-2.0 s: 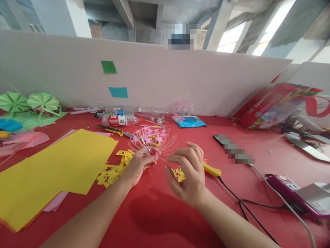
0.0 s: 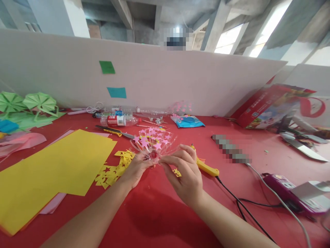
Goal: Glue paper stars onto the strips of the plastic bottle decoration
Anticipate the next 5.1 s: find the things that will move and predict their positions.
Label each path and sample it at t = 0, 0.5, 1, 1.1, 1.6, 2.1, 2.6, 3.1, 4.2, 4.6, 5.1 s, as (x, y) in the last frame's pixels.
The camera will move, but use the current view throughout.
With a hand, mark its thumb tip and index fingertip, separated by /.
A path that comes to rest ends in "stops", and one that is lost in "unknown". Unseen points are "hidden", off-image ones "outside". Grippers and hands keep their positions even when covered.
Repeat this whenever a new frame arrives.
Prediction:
right hand: (166, 161)/(161, 163) (167, 164)/(161, 166) (167, 164)/(166, 162) (166, 163)/(166, 162) (167, 163)/(163, 167) (172, 166)/(170, 157) (166, 161)/(163, 162) (168, 162)/(163, 164) (166, 162)/(162, 164) (167, 163)/(161, 167) (168, 165)/(168, 160)

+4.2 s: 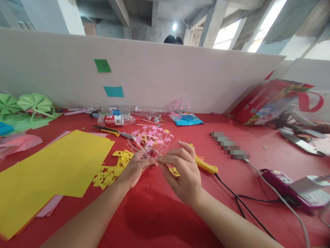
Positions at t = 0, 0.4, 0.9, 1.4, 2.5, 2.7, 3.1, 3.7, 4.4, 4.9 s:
right hand: (163, 161)/(159, 164) (165, 162)/(159, 166) (166, 164)/(165, 160) (165, 161)/(162, 164) (167, 159)/(162, 156) (167, 159)/(162, 158) (165, 161)/(159, 161) (164, 162)/(159, 163) (164, 162)/(159, 168) (163, 161)/(162, 157)

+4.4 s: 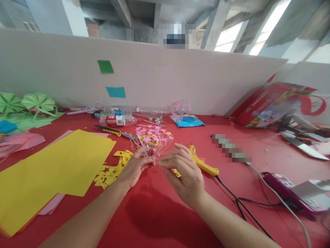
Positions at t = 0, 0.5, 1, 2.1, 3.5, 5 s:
clear plastic bottle decoration with pink stars: (151, 145) (150, 145) (152, 147) (152, 145) (150, 145) (145, 141)
left hand: (157, 157)/(155, 151) (157, 157)/(154, 151) (160, 160)/(157, 154) (157, 158)/(155, 150) (157, 157)/(155, 152) (151, 153)/(144, 151)
right hand: (165, 163)/(160, 169) (164, 162)/(163, 159) (168, 160)/(165, 165) (167, 160)/(164, 158) (164, 159)/(162, 158) (158, 171)/(155, 172)

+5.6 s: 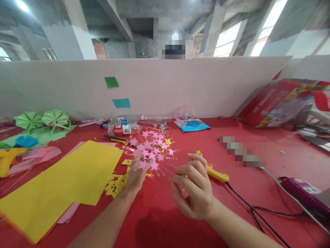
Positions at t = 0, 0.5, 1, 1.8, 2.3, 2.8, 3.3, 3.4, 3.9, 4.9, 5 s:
clear plastic bottle decoration with pink stars: (151, 148) (151, 148) (155, 151) (157, 152) (158, 152) (156, 153) (159, 151) (158, 152) (158, 152) (156, 152) (155, 151)
right hand: (177, 182)/(171, 185) (172, 181)/(167, 183) (167, 171)/(163, 171) (168, 170)/(165, 167) (168, 167)/(164, 159) (166, 168)/(164, 170) (168, 168)/(165, 166) (169, 169)/(167, 167) (169, 170)/(167, 172) (168, 175)/(163, 173) (168, 176)/(163, 172)

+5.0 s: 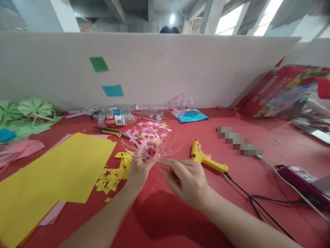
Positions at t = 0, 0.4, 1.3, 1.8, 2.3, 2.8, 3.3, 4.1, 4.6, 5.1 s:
right hand: (165, 169)/(159, 165) (166, 167)/(159, 157) (163, 164)/(158, 166) (164, 166)/(161, 164) (165, 166)/(161, 166) (181, 154)/(178, 152) (171, 158)/(165, 152) (170, 159)/(166, 164) (168, 163)/(164, 158) (169, 161)/(164, 159)

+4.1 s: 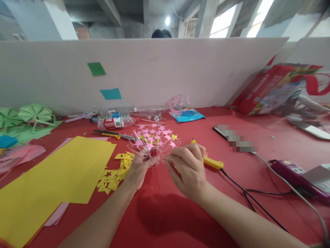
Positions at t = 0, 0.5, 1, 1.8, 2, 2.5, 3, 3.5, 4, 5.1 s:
right hand: (167, 157)/(163, 163) (165, 162)/(161, 157) (166, 159)/(161, 158) (165, 161)/(161, 157) (168, 160)/(165, 157) (162, 159)/(160, 158) (174, 163)/(170, 159) (169, 157)/(165, 154) (169, 156)/(163, 155) (165, 161)/(163, 160)

